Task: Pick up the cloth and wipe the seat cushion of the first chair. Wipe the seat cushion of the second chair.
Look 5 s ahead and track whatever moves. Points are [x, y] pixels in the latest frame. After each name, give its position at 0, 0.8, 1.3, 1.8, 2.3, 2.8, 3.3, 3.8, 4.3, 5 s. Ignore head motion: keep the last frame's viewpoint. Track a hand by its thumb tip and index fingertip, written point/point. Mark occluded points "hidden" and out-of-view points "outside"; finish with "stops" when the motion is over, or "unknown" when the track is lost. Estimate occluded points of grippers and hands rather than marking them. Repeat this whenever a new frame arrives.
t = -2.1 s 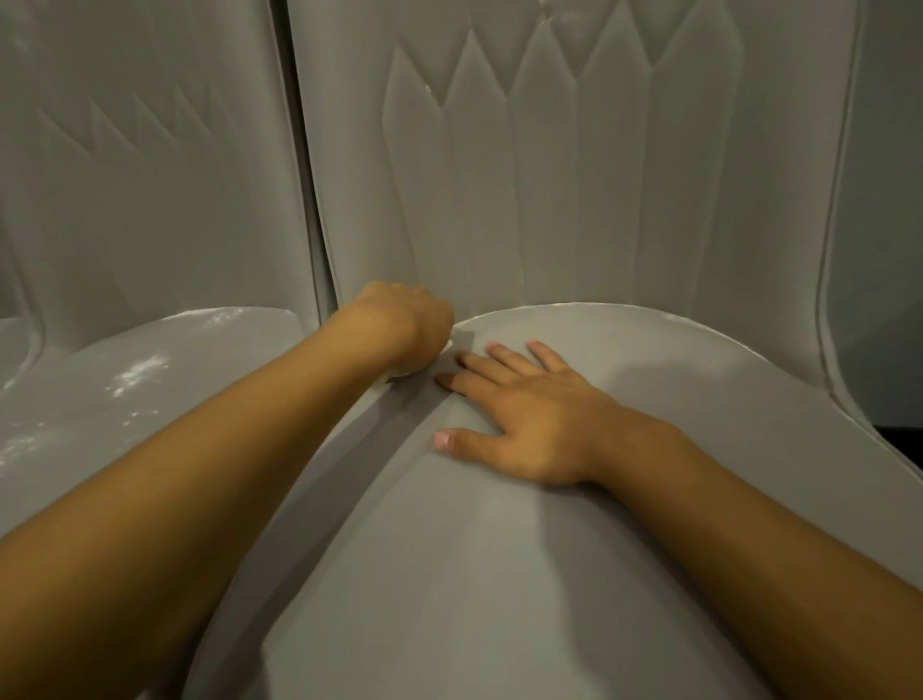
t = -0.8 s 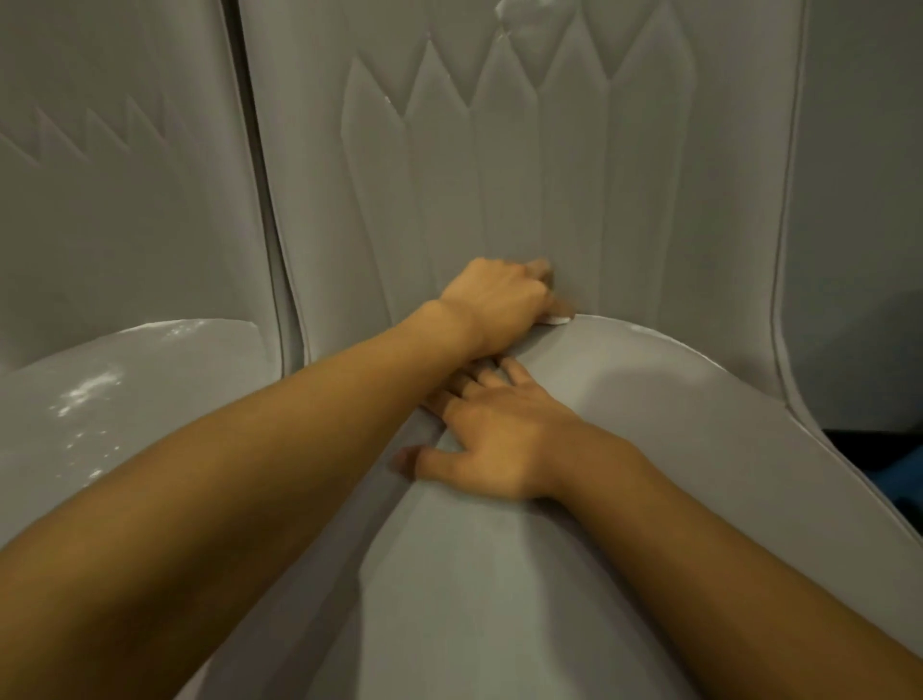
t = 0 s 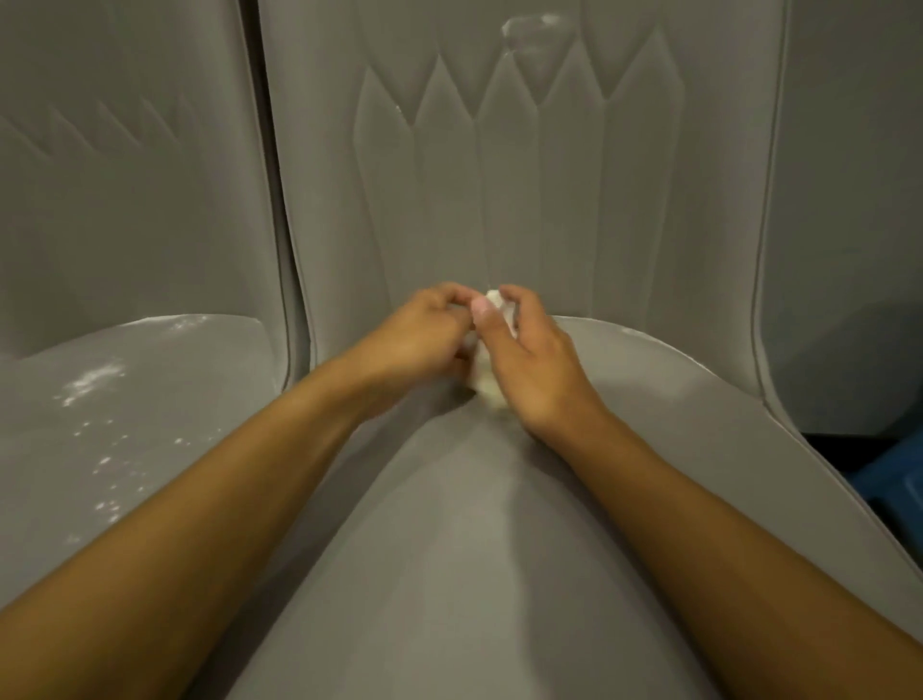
pale yellow cloth: [490, 351] [435, 338] [616, 336] [630, 339] [637, 354] [650, 346] [644, 349] [688, 364] [652, 357] [247, 384]
left hand: [479, 315]/[492, 315] [464, 396]/[468, 364] [461, 395]/[462, 362] [463, 397]/[462, 360] [463, 396]/[463, 360] [461, 401]/[462, 359] [461, 395]/[461, 355] [460, 396]/[460, 356] [461, 396]/[460, 358] [168, 572]/[212, 517]
right hand: [474, 302]/[494, 288] [437, 338]/[437, 333] [625, 324]/[648, 336] [644, 329]/[652, 335] [640, 355]/[642, 349] [635, 349]/[675, 375] [656, 346]/[658, 355] [671, 342]/[677, 358] [647, 346]/[664, 369] [195, 343]/[201, 335]

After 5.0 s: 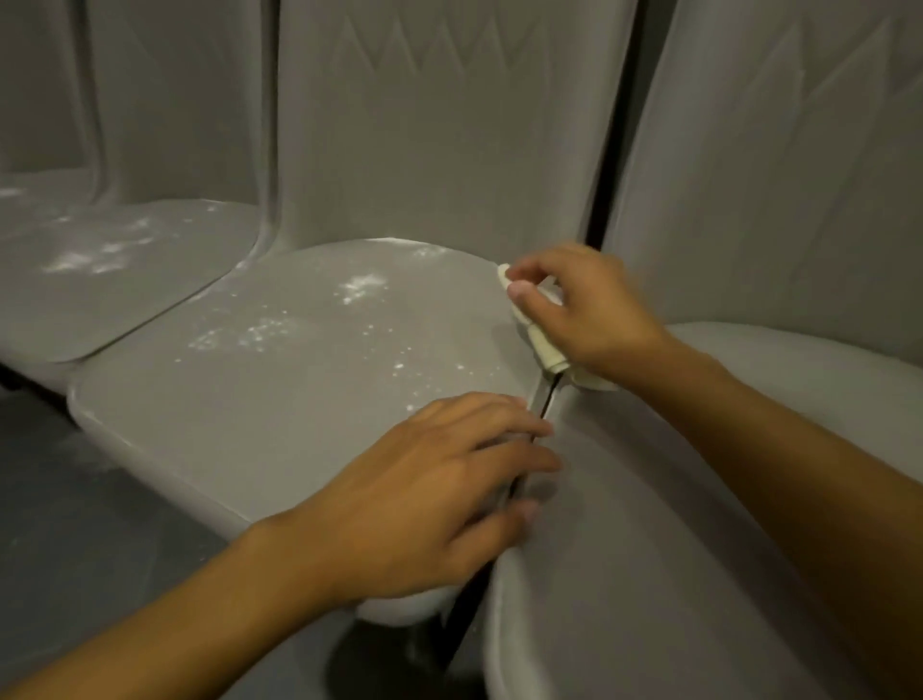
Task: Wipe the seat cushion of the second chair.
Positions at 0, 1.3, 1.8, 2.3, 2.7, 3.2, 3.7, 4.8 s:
pale yellow cloth: [545, 336] [498, 336] [451, 372] [397, 405] [359, 435] [382, 427] [387, 443] [312, 409]
left hand: [526, 500]/[547, 460] [311, 434]/[341, 410] [302, 443]/[342, 414] [267, 429]/[337, 403] [280, 435]/[341, 408] [264, 430]/[319, 404] [238, 422]/[296, 412] [241, 414]/[296, 404]
right hand: [516, 286]/[510, 278] [483, 318]/[484, 311] [447, 381]/[452, 368] [388, 412]/[399, 399] [350, 439]/[363, 421] [372, 411]/[385, 391] [372, 436]/[397, 411] [294, 402]/[317, 383]

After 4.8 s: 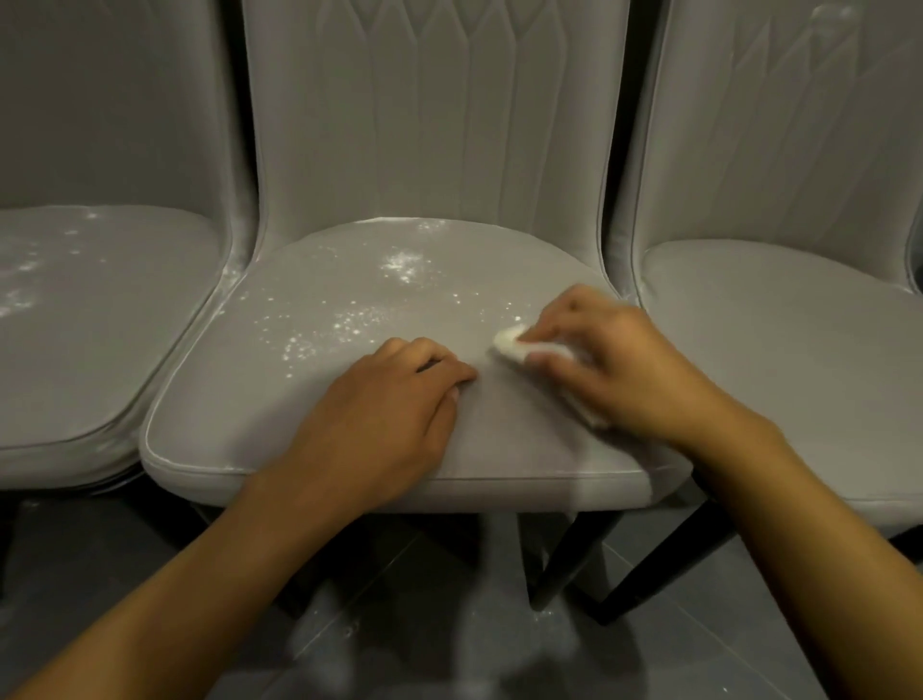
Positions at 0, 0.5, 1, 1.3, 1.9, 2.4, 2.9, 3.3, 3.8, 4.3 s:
pale yellow cloth: [537, 354] [536, 298] [492, 321] [547, 327] [536, 420] [536, 432] [561, 470] [589, 462] [559, 408] [537, 391]
left hand: [454, 386]/[472, 369] [457, 382]/[476, 367] [456, 383]/[473, 366] [456, 385]/[472, 371] [450, 390]/[454, 390] [451, 389]/[454, 390] [449, 391]/[454, 389] [447, 392]/[453, 389] [448, 389]/[451, 389] [525, 413]/[536, 338]
right hand: [527, 350]/[515, 334] [517, 286]/[520, 288] [492, 327]/[483, 315] [527, 322]/[525, 314] [514, 426]/[486, 415] [509, 439]/[483, 420] [541, 486]/[510, 477] [560, 478]/[534, 473] [527, 413]/[507, 388] [542, 342]/[523, 352]

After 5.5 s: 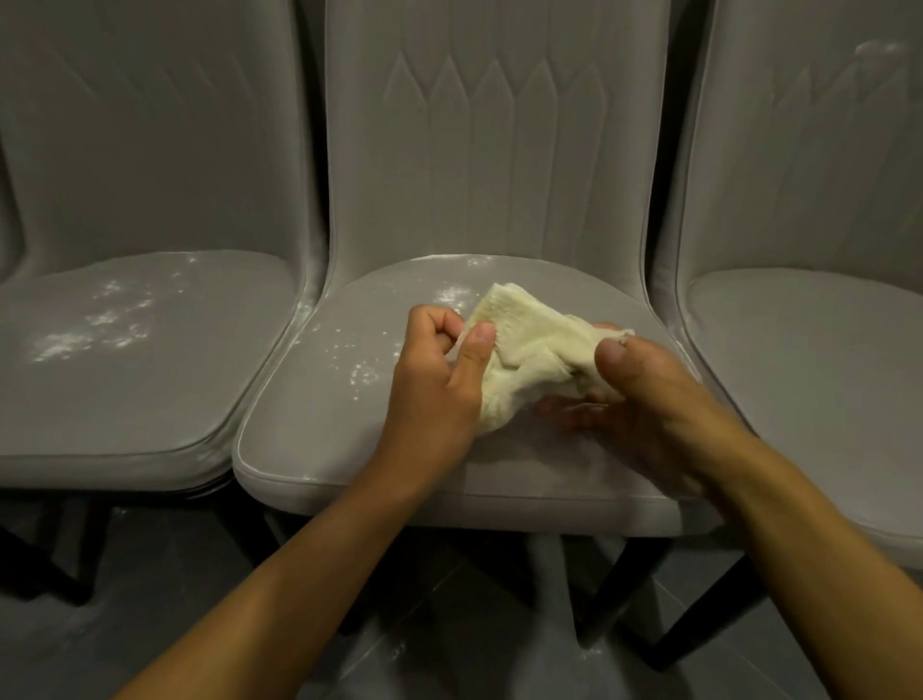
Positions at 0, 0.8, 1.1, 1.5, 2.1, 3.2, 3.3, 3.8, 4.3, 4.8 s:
pale yellow cloth: [534, 351] [525, 366] [376, 316] [358, 383] [387, 368] [418, 357] [366, 333] [432, 352] [459, 352] [332, 331]
left hand: [485, 321]/[470, 330] [493, 323]/[513, 356] [363, 296]/[360, 277] [373, 397]/[360, 362] [409, 387]/[416, 361] [427, 357]/[424, 333] [370, 326]/[355, 321] [431, 344]/[438, 323] [466, 351]/[476, 333] [345, 333]/[344, 320]
right hand: [595, 346]/[538, 348] [568, 344]/[554, 318] [567, 308]/[579, 273] [551, 335]/[548, 315] [530, 342]/[518, 339] [475, 401]/[471, 368] [476, 399]/[472, 368] [475, 400]/[470, 368] [469, 404]/[503, 389] [474, 399]/[511, 336]

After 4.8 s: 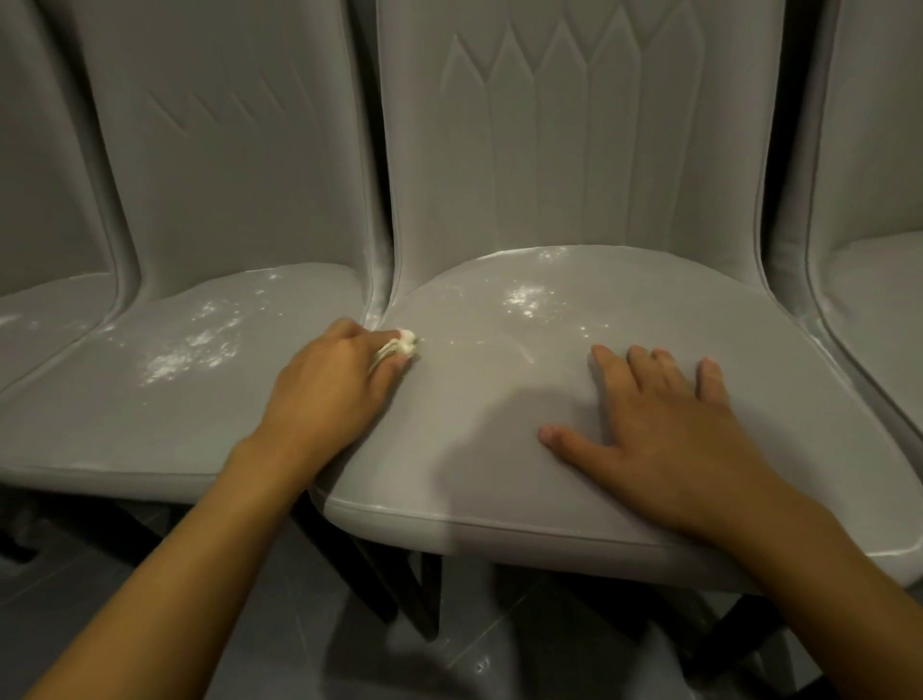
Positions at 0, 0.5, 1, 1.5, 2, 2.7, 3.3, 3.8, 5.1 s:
pale yellow cloth: [398, 346] [484, 338] [437, 322] [459, 275] [454, 317] [503, 322] [486, 320] [581, 318] [544, 297]
left hand: [410, 349]/[410, 333] [485, 345]/[484, 352] [444, 321]/[436, 340] [451, 278]/[444, 280] [453, 324]/[459, 303] [497, 326]/[511, 306] [484, 320]/[489, 309] [576, 317]/[594, 305] [536, 290]/[545, 285]
right hand: [554, 423]/[595, 342] [554, 423]/[588, 350] [556, 422]/[585, 352] [555, 423]/[584, 351] [555, 421]/[583, 349] [555, 420]/[582, 360] [554, 418]/[588, 366] [551, 417]/[580, 369] [583, 418]/[622, 334]

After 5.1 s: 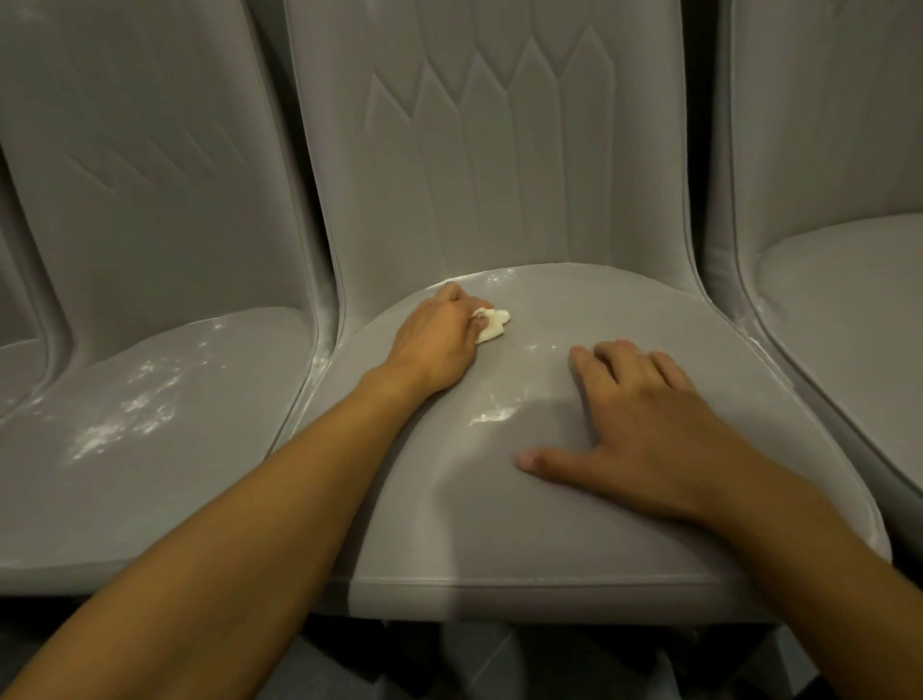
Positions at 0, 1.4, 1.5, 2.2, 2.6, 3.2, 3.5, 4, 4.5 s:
pale yellow cloth: [490, 323] [539, 439] [515, 440] [499, 492] [496, 465] [511, 500] [434, 394] [437, 394] [416, 336]
left hand: [480, 317]/[490, 311] [534, 428]/[560, 419] [506, 422]/[535, 417] [482, 497]/[523, 463] [492, 485]/[518, 436] [491, 502]/[533, 465] [428, 396]/[449, 371] [440, 402]/[453, 372] [423, 344]/[418, 332]
right hand: [524, 455]/[564, 357] [540, 509]/[564, 344] [541, 519]/[561, 350] [542, 516]/[555, 354] [539, 514]/[553, 359] [547, 523]/[556, 354] [544, 517]/[549, 359] [542, 511]/[547, 366] [521, 475]/[545, 370]

